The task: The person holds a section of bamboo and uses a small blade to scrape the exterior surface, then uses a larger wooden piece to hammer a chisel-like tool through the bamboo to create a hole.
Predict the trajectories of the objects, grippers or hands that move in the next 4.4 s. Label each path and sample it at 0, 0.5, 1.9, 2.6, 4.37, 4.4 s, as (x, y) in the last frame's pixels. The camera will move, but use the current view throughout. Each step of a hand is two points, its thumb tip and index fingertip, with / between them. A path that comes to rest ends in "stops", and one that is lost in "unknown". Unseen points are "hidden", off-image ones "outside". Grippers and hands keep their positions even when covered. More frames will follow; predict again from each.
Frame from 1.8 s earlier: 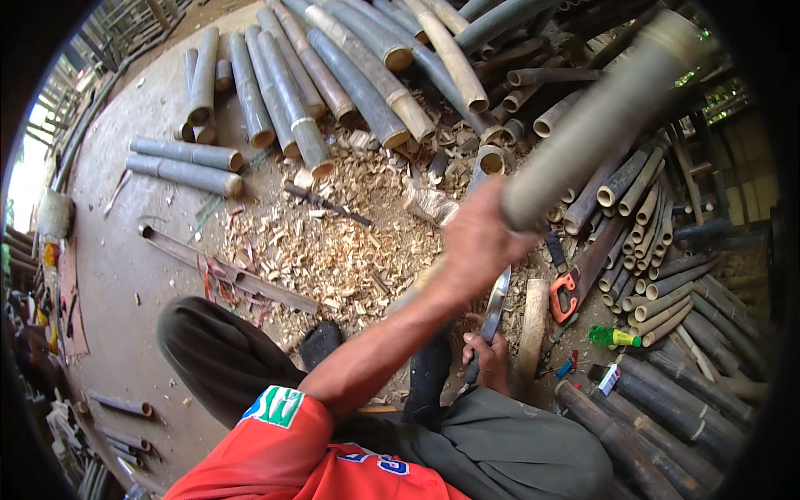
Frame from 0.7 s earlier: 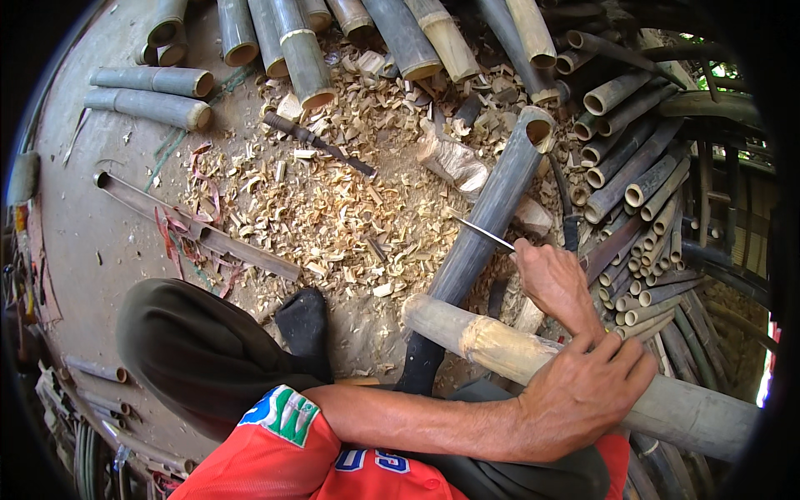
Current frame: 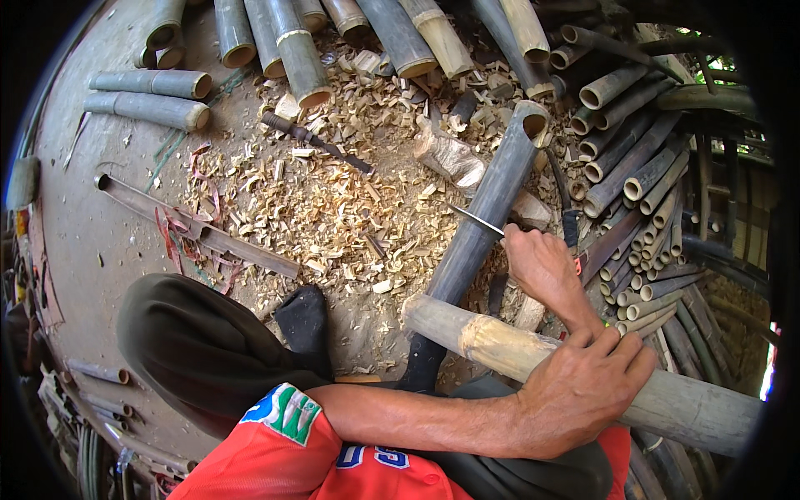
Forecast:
pale bamboo pole: (581, 375) (580, 378) (580, 363) (365, 116) (317, 148) (317, 148)
dark bamboo section with hole: (486, 215) (486, 215) (486, 215) (486, 215) (474, 232) (474, 231)
knife: (492, 227) (513, 218) hidden (541, 317) (539, 308) (539, 307)
left hand: (613, 393)/(631, 360) (612, 397)/(632, 365) (580, 371)/(611, 330) (362, 171)/(333, 147) (450, 279)/(425, 242) (451, 285)/(426, 247)
right hand: (513, 243)/(520, 247) (522, 235)/(523, 226) (528, 306)/(536, 297) (517, 323)/(530, 322) (527, 321)/(532, 314) (527, 319)/(531, 311)

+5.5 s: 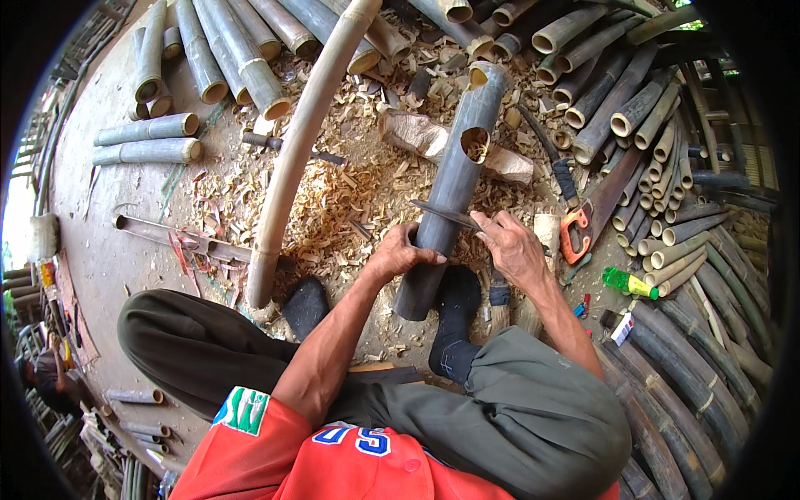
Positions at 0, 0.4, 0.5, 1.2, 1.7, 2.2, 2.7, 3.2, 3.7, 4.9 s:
pale bamboo pole: (295, 150) (295, 150) (295, 150) (295, 150) (295, 150) (295, 150) (295, 150) (295, 150) (295, 150) (610, 227)
dark bamboo section with hole: (452, 190) (450, 190) (452, 190) (454, 191) (454, 202) (453, 194) (455, 193) (454, 192) (455, 185) (459, 171)
knife: (462, 220) (447, 211) (445, 210) (529, 265) (513, 282) (508, 273) (491, 223) (490, 221) (564, 260) (527, 197)
left hand: (440, 261)/(428, 238) (449, 262)/(425, 241) (453, 261)/(427, 240) (447, 262)/(427, 230) (434, 255)/(442, 238) (449, 265)/(431, 237) (455, 252)/(426, 240) (457, 251)/(429, 241) (459, 248)/(426, 239) (626, 244)/(639, 186)
right hand: (485, 237)/(479, 215) (478, 219)/(477, 219) (479, 218)/(478, 219) (534, 288)/(526, 289) (515, 302)/(506, 301) (513, 294)/(507, 299) (508, 239)/(514, 236) (505, 230)/(513, 229) (578, 272)/(583, 271) (493, 257)/(515, 226)

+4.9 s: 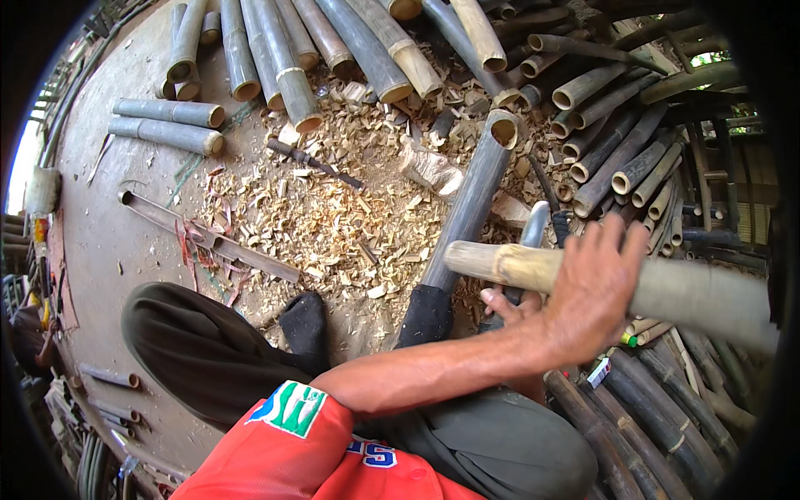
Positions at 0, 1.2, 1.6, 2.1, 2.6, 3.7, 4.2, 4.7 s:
pale bamboo pole: (600, 281) (589, 297) (279, 146) (228, 167) (215, 207) stops
knife: (528, 244) (489, 226) (577, 273) (552, 311) (544, 320) (542, 309) (539, 314) (538, 304)
split bamboo strip with red ribbon: (206, 239) (206, 239) (206, 239) (206, 239) (200, 236) (309, 181) (310, 173) (429, 212)
left hand: (612, 296)/(630, 249) (612, 287)/(623, 257) (295, 98)/(277, 108) (226, 152)/(199, 162) (202, 214)/(194, 228) (293, 169)/(295, 180) (285, 163)/(260, 144) (433, 222)/(417, 203)
right hand: (489, 295)/(511, 269) (518, 272)/(522, 254) (566, 285)/(558, 285) (533, 322)/(537, 315) (522, 327)/(540, 330) (524, 321)/(535, 325) stops

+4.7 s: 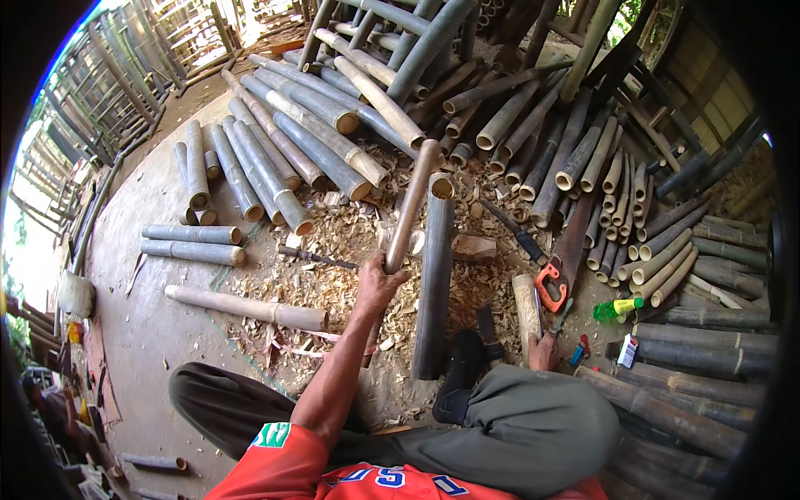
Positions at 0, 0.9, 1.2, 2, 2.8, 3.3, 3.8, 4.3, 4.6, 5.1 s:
knife: (540, 319) (540, 327) (542, 328) (540, 322) (542, 322) (543, 324) (543, 323) (549, 327) (554, 331) (481, 262)
split bamboo strip with red ribbon: (392, 260) (421, 275) (419, 273) (422, 283) (422, 288) (422, 290) (407, 289) (274, 257) (246, 281) (236, 279)
left hand: (410, 274)/(396, 265) (430, 284)/(421, 273) (429, 272)/(418, 267) (433, 288)/(421, 287) (440, 312)/(424, 304) (438, 312)/(423, 303) (422, 297)/(410, 288) (283, 238)/(275, 247) (234, 269)/(212, 272) (455, 289)/(458, 268)
right hand: (533, 336)/(543, 336) (531, 338)/(541, 338) (534, 339)/(543, 339) (533, 336)/(543, 335) (535, 337)/(543, 337) (534, 336)/(543, 337) (535, 335)/(544, 336) (542, 338)/(552, 340) (535, 338)/(545, 338) (489, 276)/(498, 260)

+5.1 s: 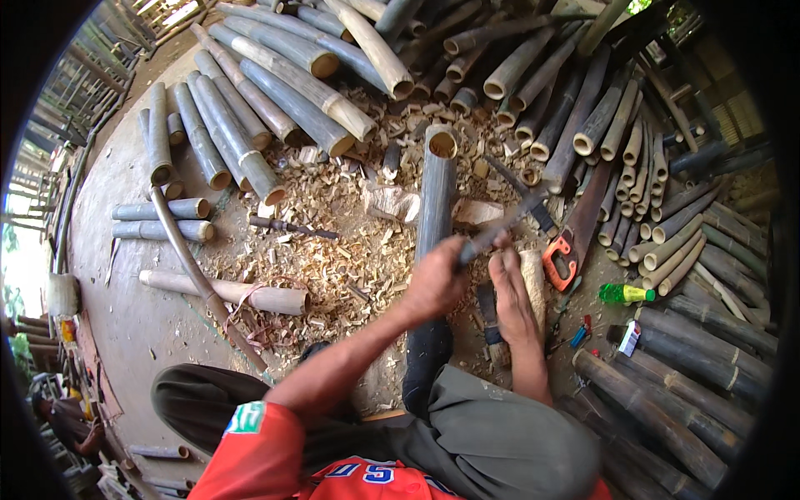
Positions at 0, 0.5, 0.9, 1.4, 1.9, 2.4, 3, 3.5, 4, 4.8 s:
knife: (488, 237) (407, 219) (408, 223) (414, 223) (416, 226) (410, 227) (405, 229) (408, 244) (396, 275) (397, 273)
wooden club mallet: (534, 294) (538, 319) (531, 275) (512, 199) (482, 201) (464, 233) (494, 226) (548, 272) (526, 274) (473, 315)
left hand: (455, 268)/(459, 242) (387, 223)/(373, 220) (393, 226)/(380, 224) (394, 228)/(376, 225) (399, 232)/(383, 227) (397, 233)/(380, 228) (392, 242)/(371, 241) (380, 246)/(369, 237) (370, 282)/(362, 268) (362, 269)/(356, 270)
right hand: (498, 261)/(508, 236) (525, 333)/(549, 315) (538, 307)/(528, 281) (491, 269)/(510, 222) (495, 255)/(509, 221) (494, 256)/(502, 218) (500, 264)/(512, 217) (547, 290)/(538, 277) (516, 298)/(521, 281) (508, 302)/(493, 274)

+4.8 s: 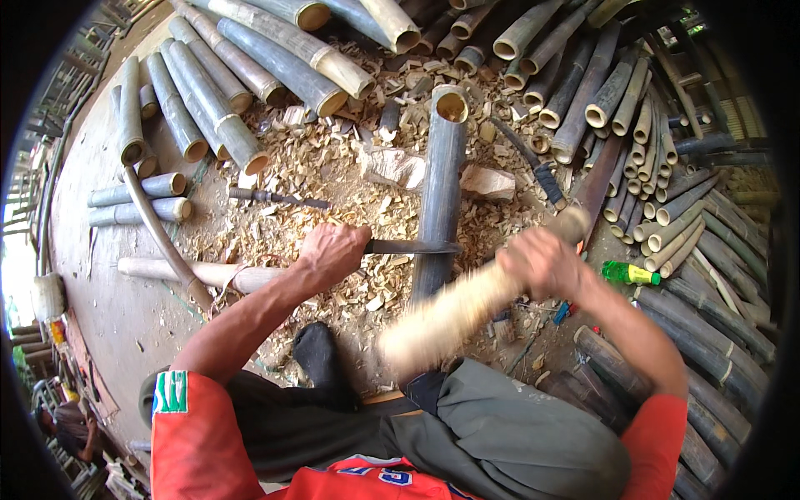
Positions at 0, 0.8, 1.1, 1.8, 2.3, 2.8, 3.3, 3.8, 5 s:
knife: (394, 246) (389, 242) (390, 238) (397, 234) (368, 235) (413, 189) (406, 188) (401, 191) (388, 228)
wooden club mallet: (481, 294) (455, 333) (451, 330) (477, 317) (575, 164) (558, 202) (508, 194) (506, 173) (537, 224)
left hand: (355, 242)/(348, 244) (353, 237)/(349, 237) (351, 234)/(350, 231) (358, 229)/(356, 226) (381, 248)/(367, 244) (392, 192)/(367, 193) (393, 195)/(363, 190) (389, 200)/(359, 197) (365, 230)/(357, 225)
right hand: (516, 279)/(503, 251) (498, 292)/(488, 279) (496, 300)/(487, 275) (507, 275)/(498, 258) (553, 218)/(575, 176) (545, 244)/(555, 200) (514, 238)/(528, 189) (527, 225)/(530, 180) (530, 261)/(534, 221)

